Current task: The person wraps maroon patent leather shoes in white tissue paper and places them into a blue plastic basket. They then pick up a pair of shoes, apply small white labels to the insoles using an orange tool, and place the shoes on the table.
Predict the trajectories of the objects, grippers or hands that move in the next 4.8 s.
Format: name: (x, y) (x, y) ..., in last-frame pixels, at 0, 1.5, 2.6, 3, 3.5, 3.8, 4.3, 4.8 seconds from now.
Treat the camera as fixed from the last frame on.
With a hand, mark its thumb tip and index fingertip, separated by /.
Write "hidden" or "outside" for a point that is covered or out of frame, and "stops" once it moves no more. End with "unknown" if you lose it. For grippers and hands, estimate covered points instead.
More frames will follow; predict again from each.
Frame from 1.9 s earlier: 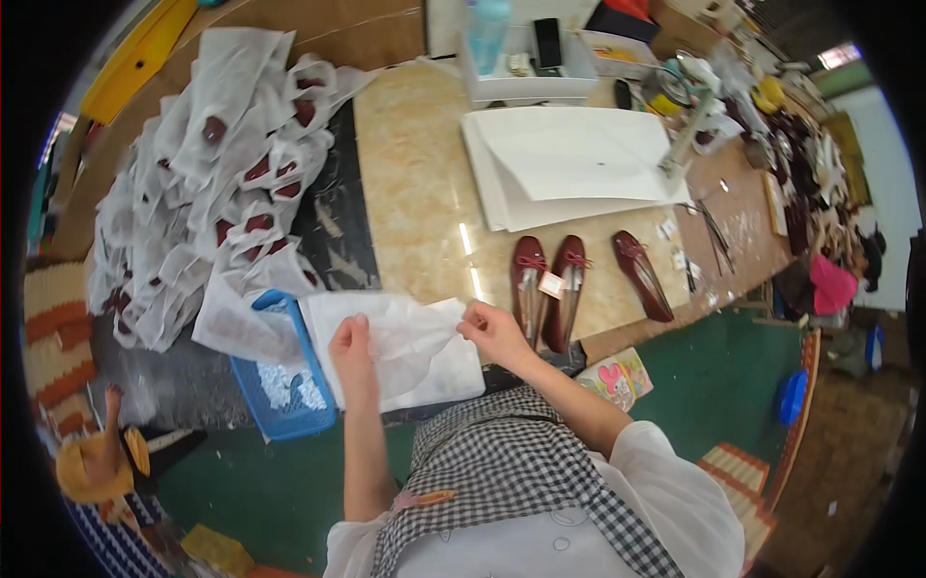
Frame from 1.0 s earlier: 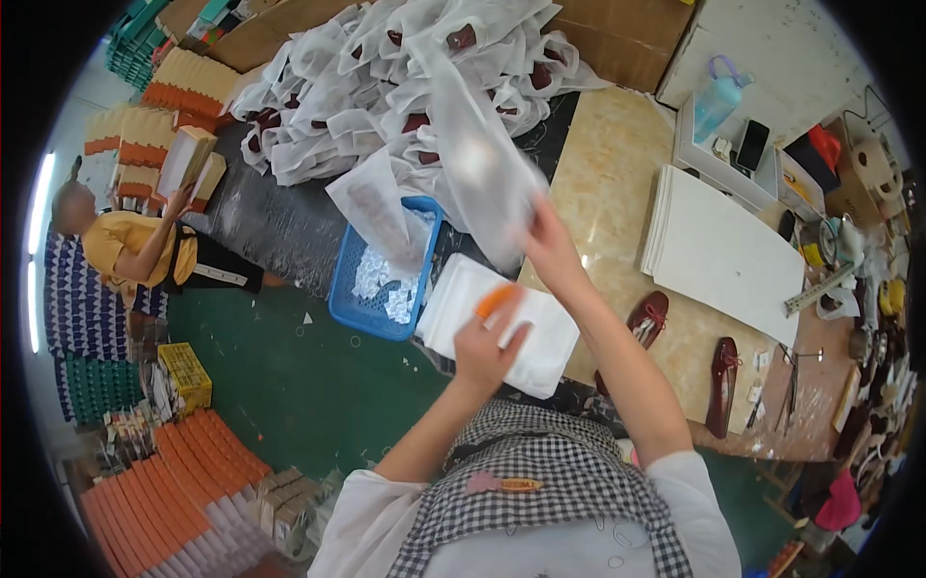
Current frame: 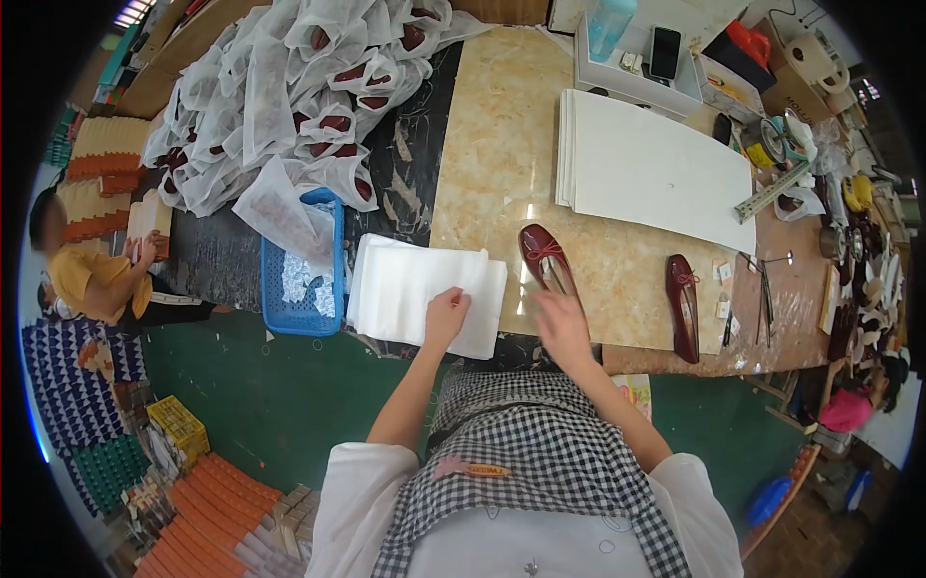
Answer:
maroon patent shoe: (683, 306) (683, 306) (373, 240) hidden hidden hidden hidden hidden
white fabric shoe bag: hidden (373, 294) (355, 212) hidden hidden hidden hidden hidden
white fabric shoe bag: hidden hidden (377, 305) (298, 320) (413, 292) (495, 323) stops
stool with colorful patterned top: (632, 396) hidden hidden hidden (672, 408) (657, 416) (668, 437) (790, 452)
left hand: (467, 298)/(460, 294) (356, 296)/(364, 294) (373, 336)/(375, 335) (258, 332)/(267, 328) (468, 305)/(466, 296) (552, 336)/(546, 334) unknown
right hand: (535, 320)/(535, 296) (395, 296)/(397, 293) (384, 272)/(379, 239) (454, 282)/(447, 259) (621, 384)/(622, 376) (615, 420)/(614, 417) (601, 445)/(605, 438) (703, 377)/(708, 367)

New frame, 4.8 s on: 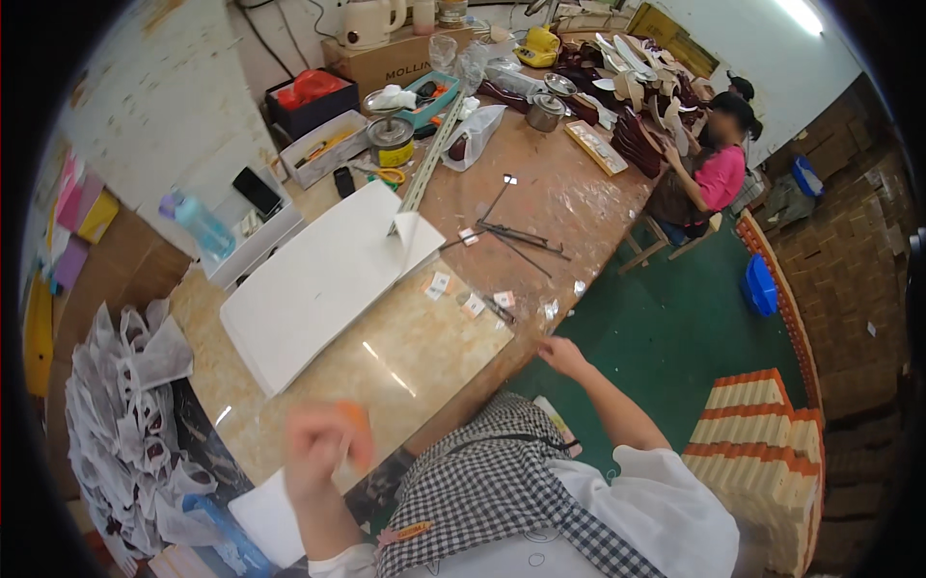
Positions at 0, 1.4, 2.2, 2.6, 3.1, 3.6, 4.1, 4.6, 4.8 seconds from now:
maroon shoe in white bag: (472, 137) (472, 137) (476, 141) (475, 137) (483, 138) (495, 131) (502, 139) (538, 184) (533, 238)
maroon shoe in white bag: (514, 82) (514, 82) (514, 84) (510, 86) (516, 143) (520, 140) (518, 148) (551, 188) (546, 238)
maroon patent shoe: (505, 98) (505, 98) (505, 98) (505, 98) (505, 98) (500, 100) (547, 212) (547, 219) (537, 233)
left hand: (337, 441)/(360, 454) (483, 207)/(467, 195) (480, 177)/(457, 176) (480, 176)/(463, 178) (507, 192)/(479, 185) (510, 187)/(486, 161) (488, 178)/(465, 156) (503, 248)/(466, 231) (504, 311)/(462, 301)
right hand: (538, 354)/(536, 341) (501, 224)/(498, 219) (506, 91)/(509, 86) (507, 77)/(509, 77) (503, 120)/(501, 107) (507, 106)/(502, 108) (564, 223)/(559, 218) (568, 227)/(560, 222) (558, 243)/(549, 239)

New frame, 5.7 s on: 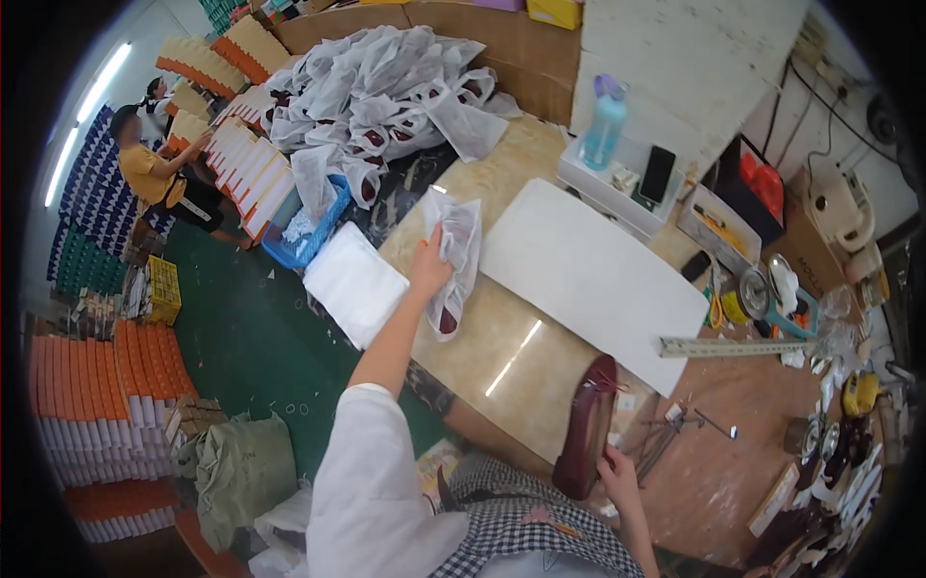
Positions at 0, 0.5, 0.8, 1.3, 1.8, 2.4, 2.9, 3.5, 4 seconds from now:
maroon shoe in white bag: (443, 267) (456, 232) stops
maroon shoe in white bag: (462, 260) (474, 236) stops
maroon patent shoe: (586, 426) (441, 212) (423, 226) hidden hidden hidden hidden (428, 229) (428, 229)
maroon patent shoe: (812, 458) (812, 458) (812, 458) (812, 458) (812, 458) (807, 459) (782, 498) (548, 416) (501, 373)
maroon patent shoe: (815, 458) (815, 458) (815, 458) (815, 458) (815, 458) (810, 463) (784, 500) (657, 454) (556, 414)
left hand: (447, 265)/(440, 222) (425, 217)/(435, 212) (434, 239)/(422, 220) (426, 216)/(411, 198) (493, 284)/(470, 267) (594, 409)/(594, 382) (718, 496)/(708, 486) (538, 423)/(532, 412) (487, 381)/(483, 367)
right hand: (600, 457)/(595, 445) (444, 239)/(444, 238) (448, 313)/(448, 310) (638, 506)/(641, 500) (750, 510)/(758, 503) (791, 480)/(793, 478) (757, 522)/(756, 521) (618, 501)/(620, 501) (654, 489)/(662, 479)

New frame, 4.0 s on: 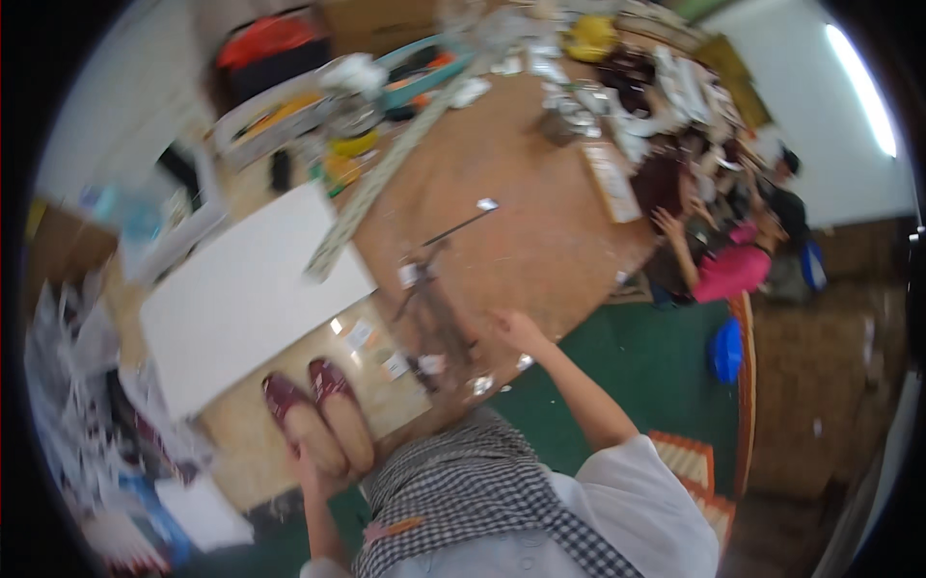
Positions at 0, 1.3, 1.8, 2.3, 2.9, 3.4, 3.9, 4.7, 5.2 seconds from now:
maroon patent shoe: hidden (545, 290) (563, 287) (563, 287) (563, 287) (563, 287) (555, 296) (348, 431) (348, 431)
nested stack of maroon shoes: (661, 181) (569, 246) stops
left hand: (305, 442)/(295, 436) (341, 433)/(300, 415) (297, 454)/(299, 450) (355, 528)/(353, 525) (396, 471)/(395, 470) (348, 484)/(349, 479) (370, 473)/(359, 455) (343, 421)/(340, 413) (366, 342)/(362, 328)
right hand: (490, 327)/(486, 312) (567, 283)/(567, 266) (518, 406)/(519, 396) (481, 456)/(480, 453) (481, 432)/(483, 430) (453, 423)/(452, 417) (569, 288)/(566, 275) (420, 347)/(419, 341) (419, 331)/(423, 327)

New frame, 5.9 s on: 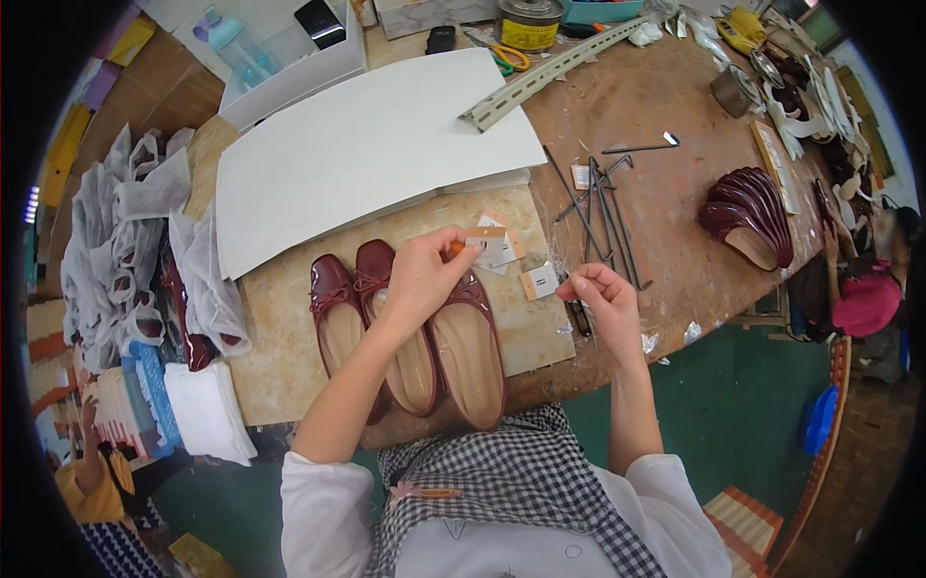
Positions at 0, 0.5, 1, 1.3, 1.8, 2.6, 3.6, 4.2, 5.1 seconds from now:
white and orange tag: (486, 241) (546, 396) (475, 359) (479, 356) (500, 417) hidden (466, 367) (474, 364) (470, 355)
left hand: (476, 252)/(473, 250) (533, 398)/(533, 386) (473, 366)/(471, 342) (475, 375)/(474, 357) (466, 401)/(456, 385) (453, 368)/(440, 355) (456, 350)/(456, 344) (456, 352)/(455, 345) (464, 310)/(465, 292)
right hand: (576, 279)/(570, 277) (553, 326)/(544, 326) (495, 362)/(501, 353) (498, 374)/(500, 364) (488, 393)/(480, 380) (463, 346)/(461, 339) (476, 349)/(476, 343) (477, 349)/(479, 342) (569, 267)/(570, 259)

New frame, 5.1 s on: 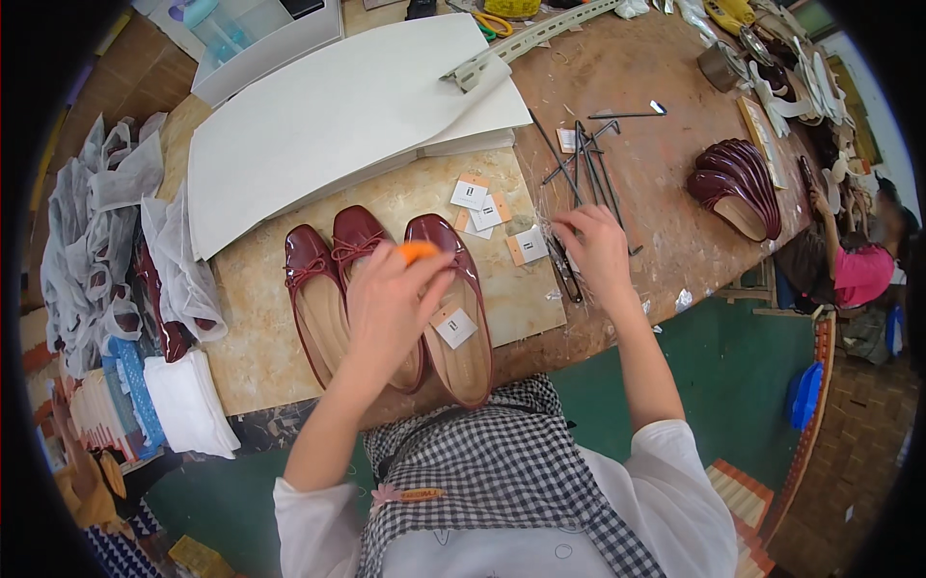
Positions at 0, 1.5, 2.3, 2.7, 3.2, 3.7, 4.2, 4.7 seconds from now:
white tissue paper sheet: (350, 123) (350, 123) (350, 123) (350, 123) (350, 123) (350, 123) (390, 129) (474, 346)
left hand: (445, 277)/(446, 257) (474, 205)/(448, 172) (479, 267)/(479, 250) (467, 307)/(470, 298) (447, 301)/(443, 277) (315, 274)/(282, 237) (406, 197)/(397, 188) (418, 290)/(415, 255)
right hand: (554, 230)/(555, 222) (547, 242)/(546, 241) (509, 273)/(513, 266) (491, 310)/(494, 297) (547, 288)/(541, 285) (492, 294)/(490, 254) (507, 273)/(512, 221) (461, 338)/(446, 268)

